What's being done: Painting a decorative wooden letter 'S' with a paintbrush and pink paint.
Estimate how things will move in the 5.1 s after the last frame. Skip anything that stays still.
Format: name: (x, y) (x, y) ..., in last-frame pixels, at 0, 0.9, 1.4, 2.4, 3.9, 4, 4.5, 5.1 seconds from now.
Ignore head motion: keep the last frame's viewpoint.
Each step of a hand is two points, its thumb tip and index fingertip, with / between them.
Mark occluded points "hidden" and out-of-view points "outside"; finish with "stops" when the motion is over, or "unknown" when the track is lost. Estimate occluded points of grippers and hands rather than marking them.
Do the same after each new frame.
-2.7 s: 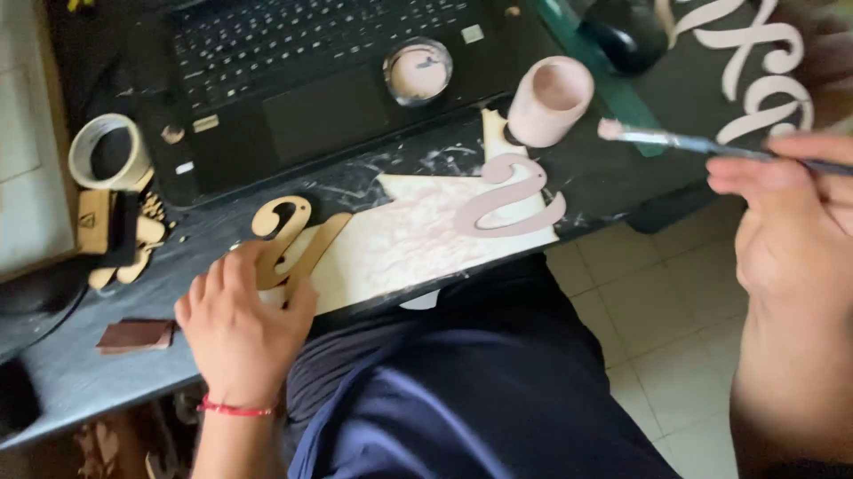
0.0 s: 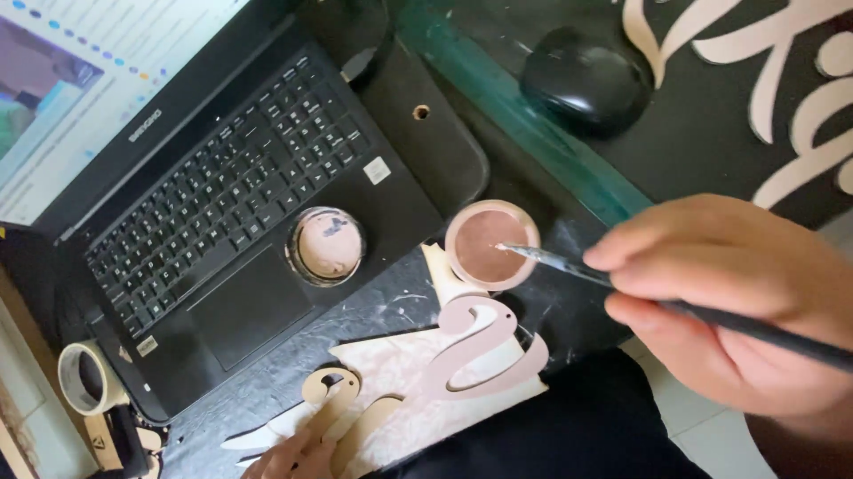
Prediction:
black-handled paintbrush: (693, 310) (613, 240) (678, 182) (420, 470) outside outside outside outside
tan wooden script letter: (333, 423) (349, 427) (330, 414) (323, 477) (310, 477) stops
left hand: (341, 477)/(335, 437) outside/(342, 452) (327, 471)/(322, 459) outside/(290, 474) outside/(280, 472) stops
right hand: (620, 298)/(617, 273) (584, 239)/(592, 223) (743, 152)/(700, 193) (420, 469)/(429, 469) (364, 474)/outside (368, 472)/outside outside outside

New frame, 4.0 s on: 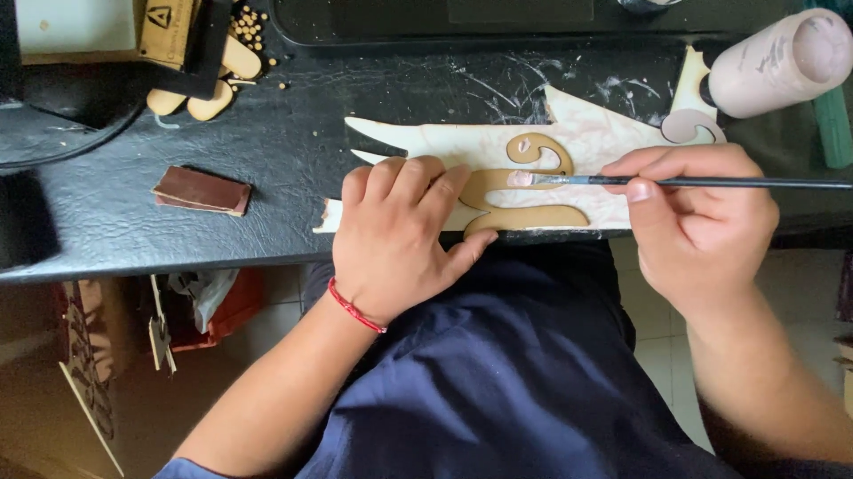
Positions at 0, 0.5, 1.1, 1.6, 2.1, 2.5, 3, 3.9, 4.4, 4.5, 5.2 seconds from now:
black-handled paintbrush: (686, 182) (697, 170) (684, 158) (688, 170) (669, 161) (727, 155) (731, 140) (683, 127) (694, 122) (694, 119) (695, 106)
right hand: (640, 174)/(656, 174) (626, 165)/(632, 168) (615, 159)/(626, 164) (627, 167)/(633, 168) (603, 161)/(598, 161) (641, 153)/(648, 159) (642, 143)/(655, 142) (615, 120)/(630, 127) (641, 112)/(660, 121) (637, 110)/(657, 120) (638, 102)/(660, 107)

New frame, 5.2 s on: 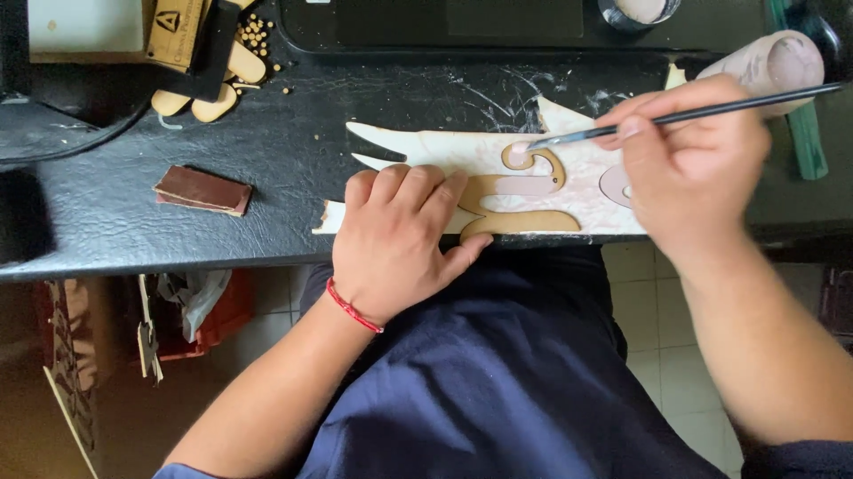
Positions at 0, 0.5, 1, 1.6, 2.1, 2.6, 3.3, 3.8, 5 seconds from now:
black-handled paintbrush: (680, 116) (662, 127) (665, 122) (691, 110) (698, 112) (684, 115) (681, 126) (686, 130) (670, 85)
right hand: (628, 112)/(648, 116) (609, 125)/(628, 128) (601, 124)/(622, 126) (646, 107)/(670, 106) (642, 124)/(659, 116) (632, 119)/(639, 124) (631, 123)/(639, 127) (622, 136)/(639, 134) (621, 94)/(635, 94)

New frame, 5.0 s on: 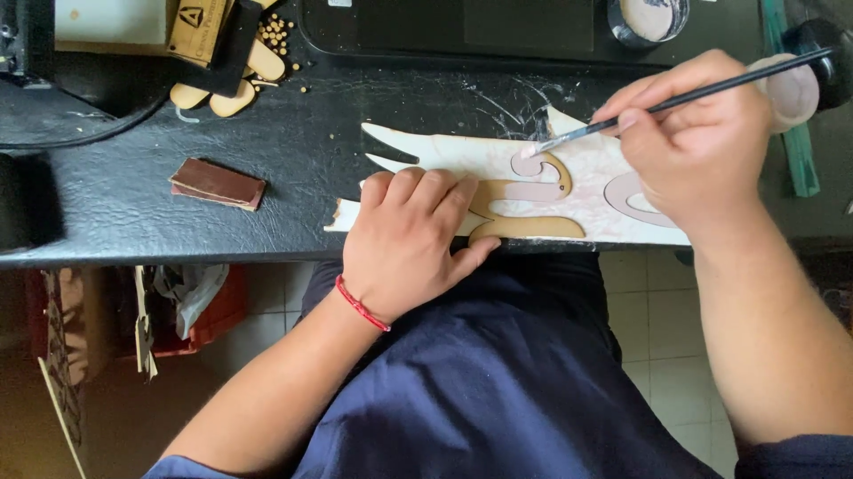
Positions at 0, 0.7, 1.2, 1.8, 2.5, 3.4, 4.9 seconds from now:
black-handled paintbrush: (677, 100) (671, 103) (670, 113) (680, 111) (709, 119) (742, 126) (743, 138)
right hand: (629, 107)/(643, 107) (611, 111)/(637, 109) (620, 119)/(635, 118) (631, 120)/(636, 117) (653, 120)/(659, 127) (676, 125)/(676, 129) (715, 115)/(737, 126)

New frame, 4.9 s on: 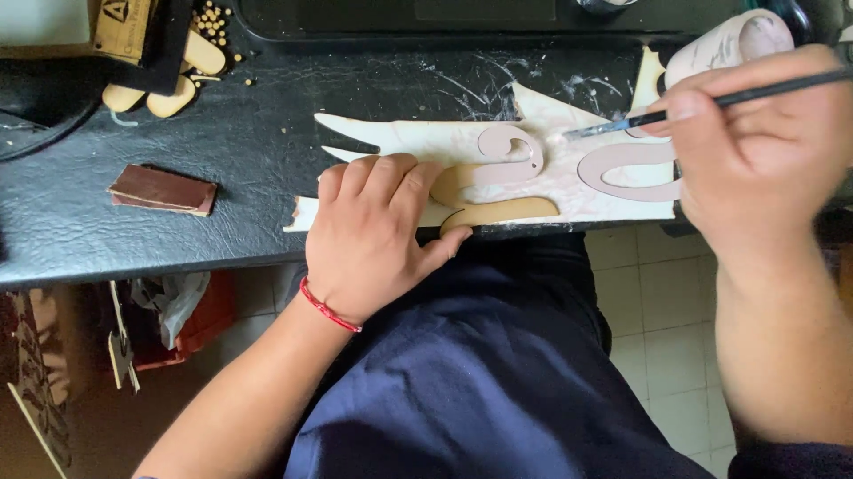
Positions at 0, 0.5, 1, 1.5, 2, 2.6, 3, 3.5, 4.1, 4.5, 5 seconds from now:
black-handled paintbrush: (713, 102) (683, 169) (670, 171) (701, 156) (705, 142) (689, 167) (683, 148) (675, 158) (688, 157) (676, 157) (634, 148)
left hand: (470, 231)/(430, 165) (470, 227)/(435, 166) (474, 233)/(434, 171) (473, 234)/(435, 170) (475, 234)/(434, 169) (471, 236)/(436, 162) (471, 233)/(436, 160) (472, 233)/(435, 162) (469, 234)/(435, 165) (470, 236)/(437, 163) (466, 254)/(448, 218)
right hand: (683, 79)/(706, 89) (636, 149)/(666, 155) (599, 138)/(628, 151) (680, 138)/(708, 142) (724, 139)/(722, 128) (668, 156)/(685, 150) (671, 126)/(680, 139) (626, 147)/(629, 158) (604, 148)/(615, 148) (627, 147)/(628, 155) (595, 134)/(632, 136)

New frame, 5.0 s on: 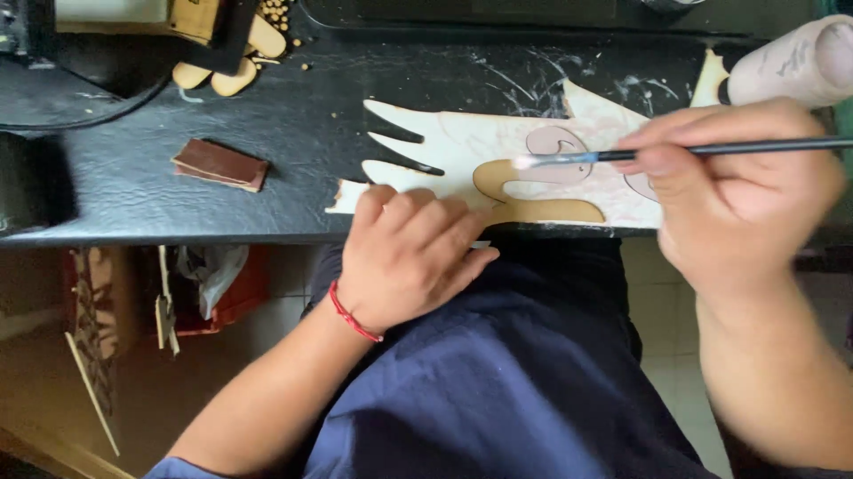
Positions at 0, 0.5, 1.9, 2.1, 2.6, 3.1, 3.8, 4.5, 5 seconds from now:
black-handled paintbrush: (686, 150) (646, 143) (627, 166) (592, 154) (661, 137) (605, 177) (668, 145) (629, 128) (624, 151)
left hand: (499, 249)/(484, 212) (491, 229)/(491, 215) stops
right hand: (646, 134)/(685, 138) (584, 130)/(607, 147) (554, 164)/(573, 159) (520, 163)/(547, 149) (592, 129)/(609, 133) (549, 173)/(559, 166) (613, 126)/(624, 136) (562, 118)/(571, 131) (558, 146)/(576, 146)

